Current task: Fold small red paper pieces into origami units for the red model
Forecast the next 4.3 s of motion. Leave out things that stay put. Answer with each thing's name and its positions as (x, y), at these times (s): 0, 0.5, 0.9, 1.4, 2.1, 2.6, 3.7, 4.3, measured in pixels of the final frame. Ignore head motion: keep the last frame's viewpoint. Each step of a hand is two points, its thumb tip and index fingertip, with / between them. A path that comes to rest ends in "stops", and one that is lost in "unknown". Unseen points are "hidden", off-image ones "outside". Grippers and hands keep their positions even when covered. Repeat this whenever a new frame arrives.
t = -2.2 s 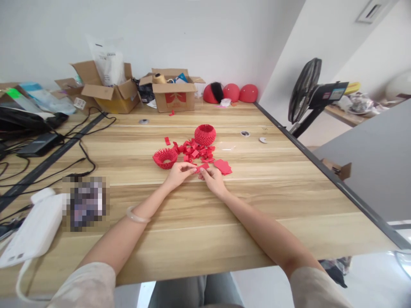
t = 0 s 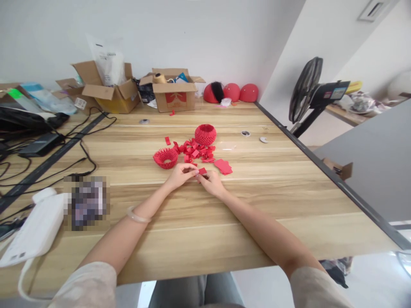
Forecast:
right hand: (197, 175)/(198, 183) (196, 176)/(197, 184) (196, 177)/(198, 185) (200, 169)/(198, 174) (198, 171)/(196, 171) (200, 169)/(194, 170) (200, 169)/(200, 168) (199, 169)/(199, 169)

